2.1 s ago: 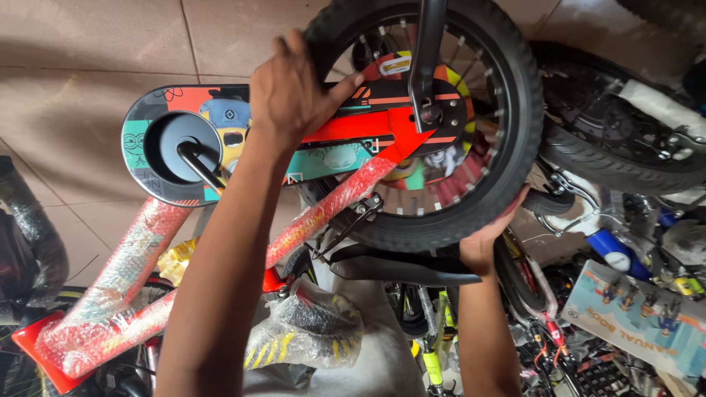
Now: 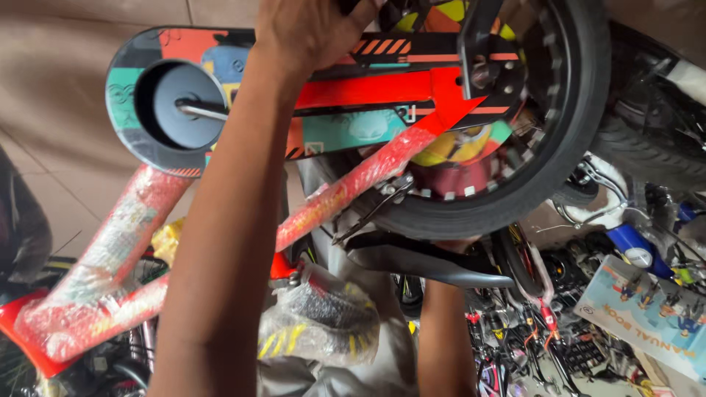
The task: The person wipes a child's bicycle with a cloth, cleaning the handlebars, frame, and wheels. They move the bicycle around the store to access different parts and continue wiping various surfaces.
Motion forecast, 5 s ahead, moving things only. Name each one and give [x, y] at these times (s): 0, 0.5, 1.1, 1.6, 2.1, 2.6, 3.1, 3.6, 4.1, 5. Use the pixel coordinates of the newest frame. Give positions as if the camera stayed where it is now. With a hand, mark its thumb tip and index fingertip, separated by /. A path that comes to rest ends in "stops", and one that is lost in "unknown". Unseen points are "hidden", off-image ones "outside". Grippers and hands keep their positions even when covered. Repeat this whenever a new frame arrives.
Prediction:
red-orange child's bicycle: [281, 237] [275, 234] [272, 233] [279, 238] [259, 234] [263, 238] [253, 234] [264, 239] [271, 237] [275, 224]
dark red cloth: [455, 180] [470, 166] [427, 178] [456, 176] [416, 177] [467, 172] [422, 179] [479, 163] [472, 165] [449, 173]
right hand: [484, 209]/[465, 191] [489, 195]/[470, 176] [443, 207]/[426, 190] [469, 201]/[451, 183] [416, 198]/[400, 183] [472, 194]/[455, 175] [417, 200]/[403, 184] [465, 192]/[452, 175] [462, 193]/[449, 177] [435, 183]/[424, 167]

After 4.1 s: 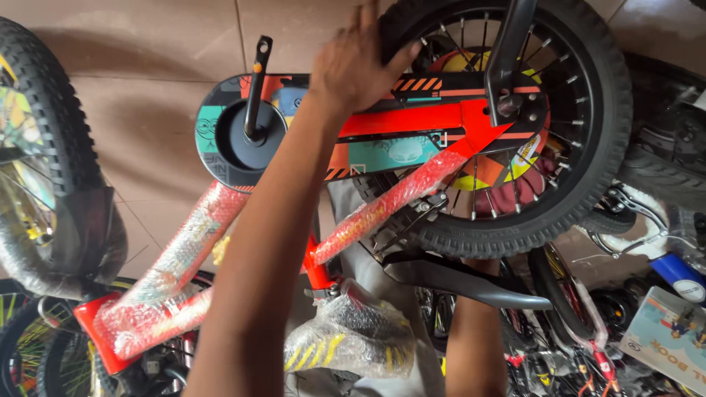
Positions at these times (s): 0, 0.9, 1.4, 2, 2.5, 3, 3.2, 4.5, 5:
red-orange child's bicycle: [318, 254] [322, 242] [312, 238] [322, 216] [291, 219] [277, 225] [260, 244] hidden hidden
dark red cloth: [510, 190] [486, 196] [425, 242] [472, 281] [438, 225] [465, 202] [447, 224] [374, 284] [348, 271]
left hand: [413, 49]/[366, 5] [400, 64]/[361, 46] [385, 67]/[348, 72] outside [234, 356]/[220, 342] [249, 365]/[242, 355] [244, 375]/[238, 367] unknown
right hand: [500, 217]/[487, 201] [472, 205]/[461, 191] [463, 226]/[452, 212] [491, 280]/[478, 268] [440, 245]/[444, 229] [461, 225]/[472, 202] [434, 258]/[458, 235] [409, 318]/[407, 299] [386, 313]/[390, 289]

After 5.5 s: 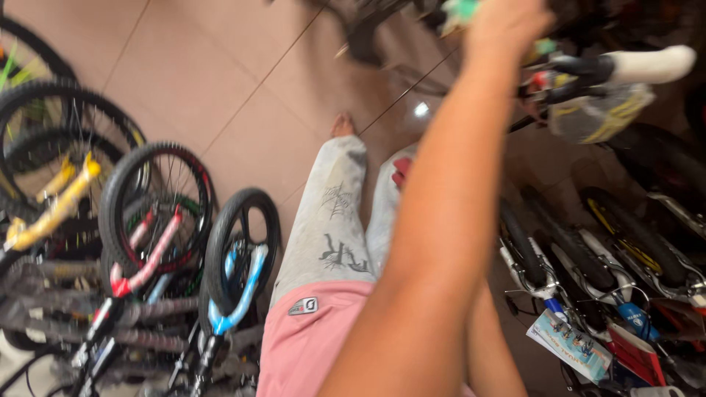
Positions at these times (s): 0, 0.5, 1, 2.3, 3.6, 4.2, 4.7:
red-orange child's bicycle: hidden [516, 38] [501, 36] [367, 190] [410, 293] [432, 327] [449, 364]
dark red cloth: [402, 171] [587, 161] [568, 139] [396, 257] [250, 301] [330, 287] [326, 303]
right hand: [471, 215]/[469, 206] [623, 149]/[624, 140] [601, 107]/[582, 104] [418, 245]/[411, 245] [267, 293]/[272, 284] [321, 301]/[321, 291] [325, 324]/[325, 312]

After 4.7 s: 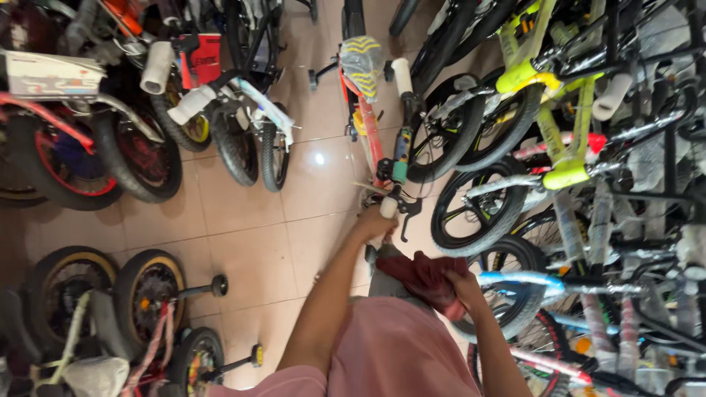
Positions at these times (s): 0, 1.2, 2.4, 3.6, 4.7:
red-orange child's bicycle: [370, 127] [366, 79] [377, 79] [380, 74] [369, 4]
dark red cloth: [428, 280] [441, 151] [450, 157] hidden [443, 77]
left hand: [399, 220]/[394, 219] [433, 151]/[412, 149] [433, 164]/[420, 158] [347, 27]/[324, 25] outside
right hand: [443, 266]/[441, 260] [408, 124]/[409, 128] [432, 133]/[440, 139] [419, 127]/[433, 122] [420, 67]/[431, 74]

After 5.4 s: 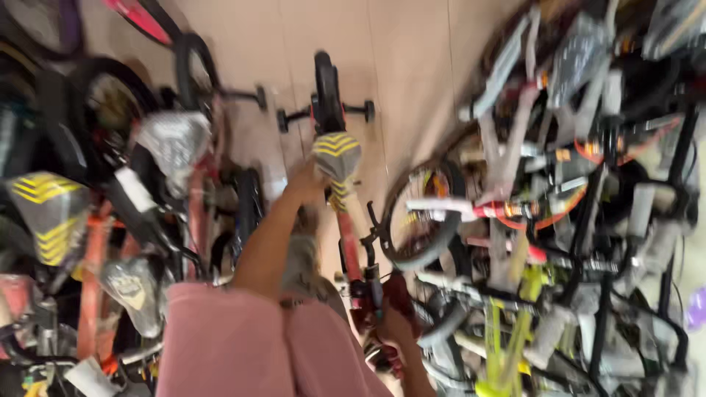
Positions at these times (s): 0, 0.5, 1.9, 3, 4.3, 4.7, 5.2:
red-orange child's bicycle: [345, 226] [334, 160] outside outside outside outside outside
dark red cloth: [397, 303] [384, 257] [356, 122] outside outside outside outside
left hand: [338, 179]/[317, 148] [354, 273]/[352, 269] [368, 65]/[364, 46] outside outside outside outside
right hand: [366, 307]/[375, 307] [377, 215]/[389, 214] [352, 75]/[358, 54] outside outside outside outside

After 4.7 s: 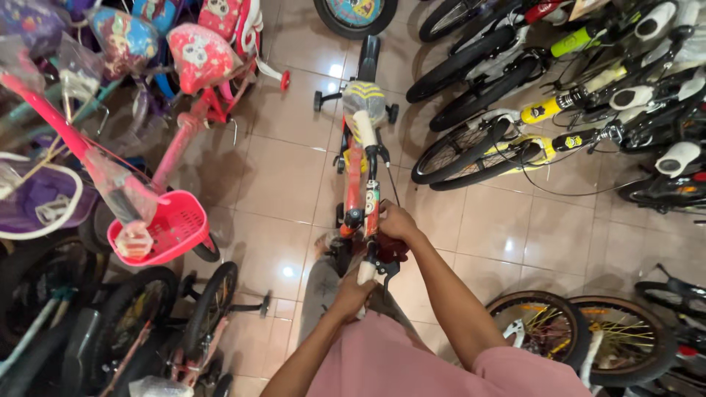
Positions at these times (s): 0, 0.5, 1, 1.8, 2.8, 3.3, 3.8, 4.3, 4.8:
red-orange child's bicycle: [356, 171] [355, 166] [354, 119] [370, 125] [410, 82] [420, 65] [420, 83] [420, 83] hidden
dark red cloth: [392, 247] [399, 241] [393, 196] [413, 213] [442, 178] [418, 227] [317, 309] [256, 387] outside
left hand: [373, 281]/[371, 268] [386, 260]/[383, 259] [392, 202]/[377, 186] [399, 218]/[388, 203] [437, 176]/[433, 169] [442, 176]/[437, 173] [409, 179]/[406, 193] [359, 377]/[350, 369] outside
right hand: [373, 219]/[379, 209] [387, 219]/[397, 204] [368, 185]/[390, 178] [380, 192]/[402, 190] [448, 154]/[449, 150] [429, 231]/[419, 235] [339, 312]/[329, 310] outside outside

